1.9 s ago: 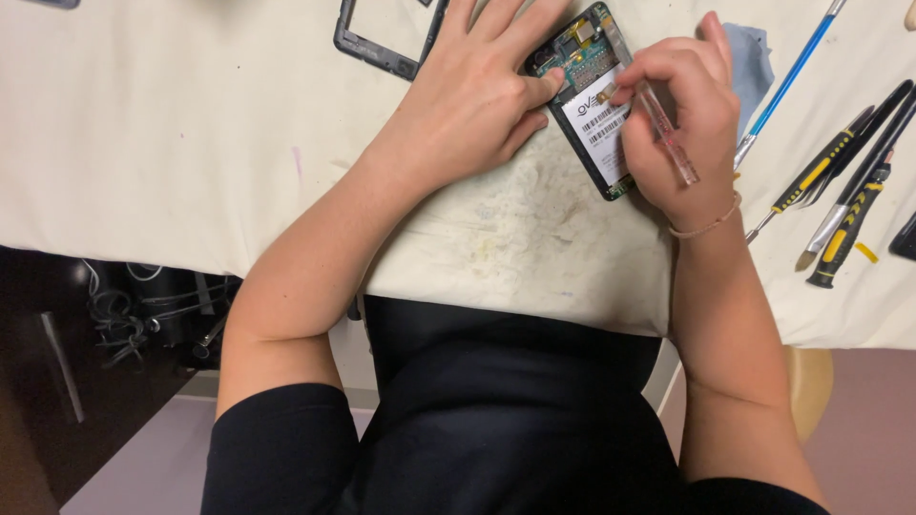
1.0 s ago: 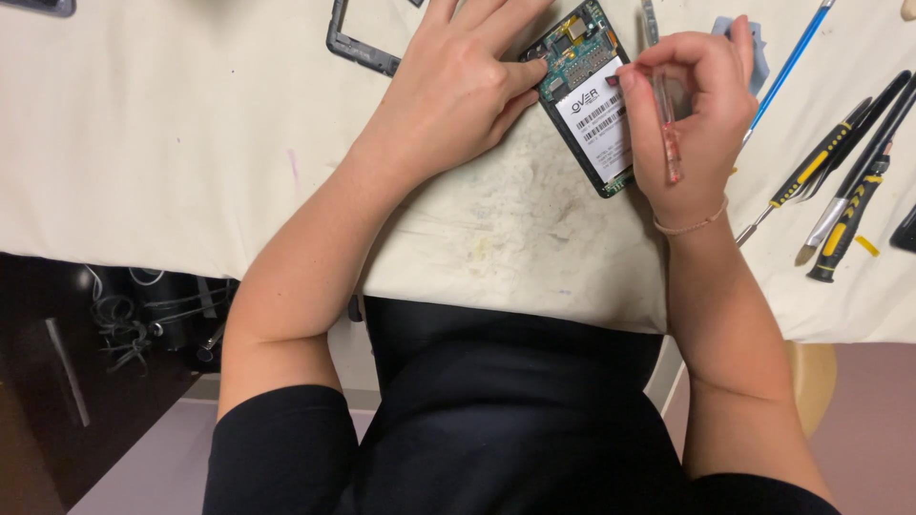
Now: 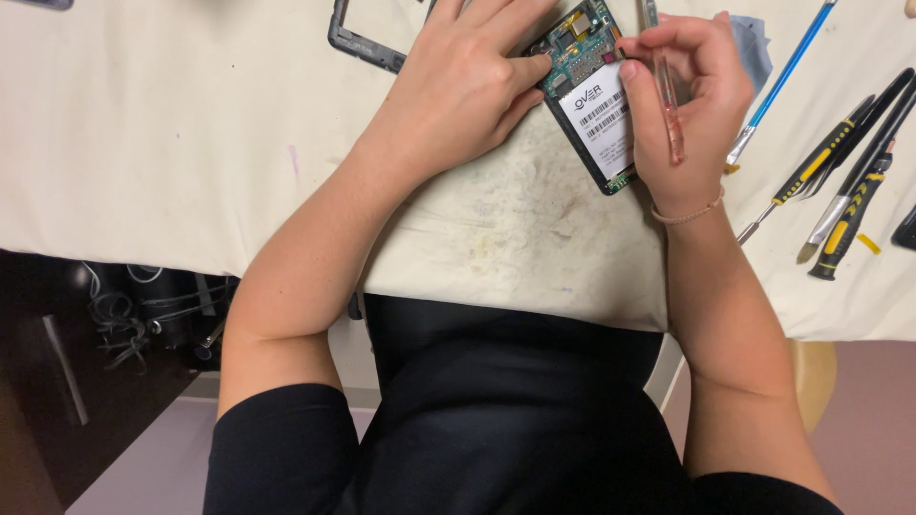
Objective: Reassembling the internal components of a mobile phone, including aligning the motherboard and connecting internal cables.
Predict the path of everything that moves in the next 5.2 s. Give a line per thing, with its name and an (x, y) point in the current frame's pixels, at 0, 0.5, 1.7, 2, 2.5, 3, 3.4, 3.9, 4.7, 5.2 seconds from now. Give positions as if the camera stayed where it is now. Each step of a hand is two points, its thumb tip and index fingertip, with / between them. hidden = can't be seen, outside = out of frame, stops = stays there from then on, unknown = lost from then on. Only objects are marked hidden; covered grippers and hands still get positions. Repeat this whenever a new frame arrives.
thin brush with clear pink handle: (664, 77) (599, 80) (702, 81) (767, 74) (658, 70) (642, 71) (642, 70) (704, 58) (711, 41) (716, 29)
left hand: (550, 90)/(529, 71) (548, 86)/(542, 67) (548, 102)/(559, 49) (518, 52)/(485, 68) (527, 56)/(495, 76) (515, 59)/(492, 70) (525, 65)/(513, 61) (528, 65)/(530, 53) (539, 52)/(542, 55) (533, 39)/(545, 34)
right hand: (637, 56)/(650, 43) (591, 42)/(582, 51) (692, 37)/(692, 14) (728, 38)/(716, 1) (628, 59)/(622, 37) (576, 78)/(614, 39) (578, 77)/(618, 39) (687, 47)/(692, 21) (592, 74)/(644, 27) (531, 96)/(603, 11)

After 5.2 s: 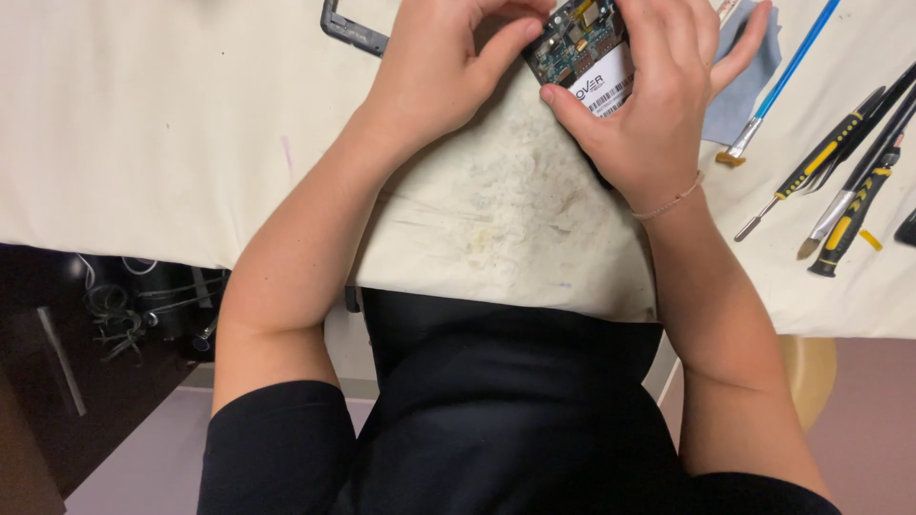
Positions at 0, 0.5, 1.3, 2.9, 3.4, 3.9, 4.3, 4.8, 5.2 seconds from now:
opened phone chassis with white label: (594, 86) (590, 83) (590, 89) (586, 90) (573, 97) (589, 77) (589, 76) (584, 85) (585, 83)
green phone motherboard: (575, 42) (600, 28) (654, 7) (568, 36) stops
left hand: (536, 20)/(548, 15) (510, 1)/(478, 14) (560, 77)/(569, 35) outside/(430, 5) (500, 33)/(500, 14) (524, 58)/(517, 53) (511, 49)/(523, 43) (527, 74)/(515, 43) (525, 71)/(516, 45)
right hand: (533, 81)/outside (569, 80)/(614, 8) outside/(701, 21) (559, 61)/(561, 60) (578, 60)/(550, 69) (565, 60)/(541, 80) (586, 73)/(541, 75) (556, 84)/(596, 21) (551, 79)/(592, 16)

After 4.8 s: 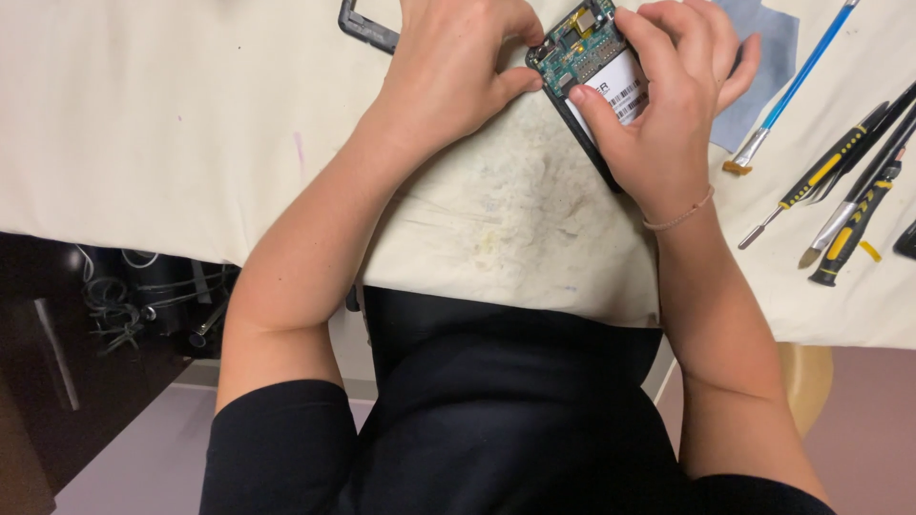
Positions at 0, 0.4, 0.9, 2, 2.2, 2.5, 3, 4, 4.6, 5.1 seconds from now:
opened phone chassis with white label: (598, 92) (599, 90) (605, 90) (593, 93) (590, 95) (599, 96) (617, 97) (625, 104) (608, 84) (592, 83)
green phone motherboard: (580, 49) (581, 48) (583, 49) (574, 59) (575, 59) (582, 44) (597, 34) (579, 36) (587, 31) (579, 39)
thin brush with clear pink handle: hidden hidden hidden hidden hidden hidden hidden hidden (761, 120) (653, 137)
blue-grey cleaning cloth: (759, 77) (759, 77) (759, 77) (759, 77) (759, 77) (759, 77) (723, 68) (747, 47) stops
left hand: (541, 79)/(531, 48) (539, 76)/(532, 50) (543, 60)/(529, 55) (534, 61)/(529, 43) (528, 48)/(562, 61) (542, 83)/(540, 81) (577, 136)/(615, 29) (575, 75)/(626, 41) (543, 82)/(578, 51) (536, 80)/(540, 5)
right hand: (570, 89)/(613, 29) (566, 85)/(609, 24) (585, 86)/(610, 22) (595, 72)/(576, 54) (602, 87)/(571, 53) (609, 96)/(610, 21) (757, 38)/(794, 22) unknown

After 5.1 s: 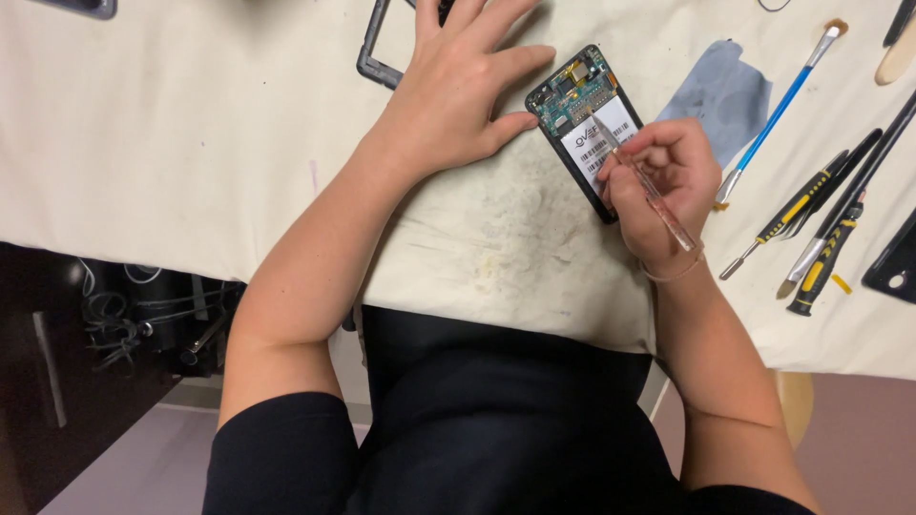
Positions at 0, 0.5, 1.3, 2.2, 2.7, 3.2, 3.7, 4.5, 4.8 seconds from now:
thin brush with clear pink handle: (643, 182) (616, 206) (639, 170) (681, 156) (660, 162) (641, 170) (621, 183) (629, 170) (641, 159)
left hand: (538, 128)/(543, 66) (544, 127)/(537, 101) (551, 113)/(533, 101) (547, 127)/(543, 99) stops
right hand: (620, 168)/(624, 150) (597, 183)/(591, 181) (632, 161)/(624, 160) (656, 140)/(659, 140) (642, 145)/(641, 147) (624, 154)/(625, 155) (605, 168)/(600, 173) (614, 158)/(610, 158) (625, 149)/(625, 147)

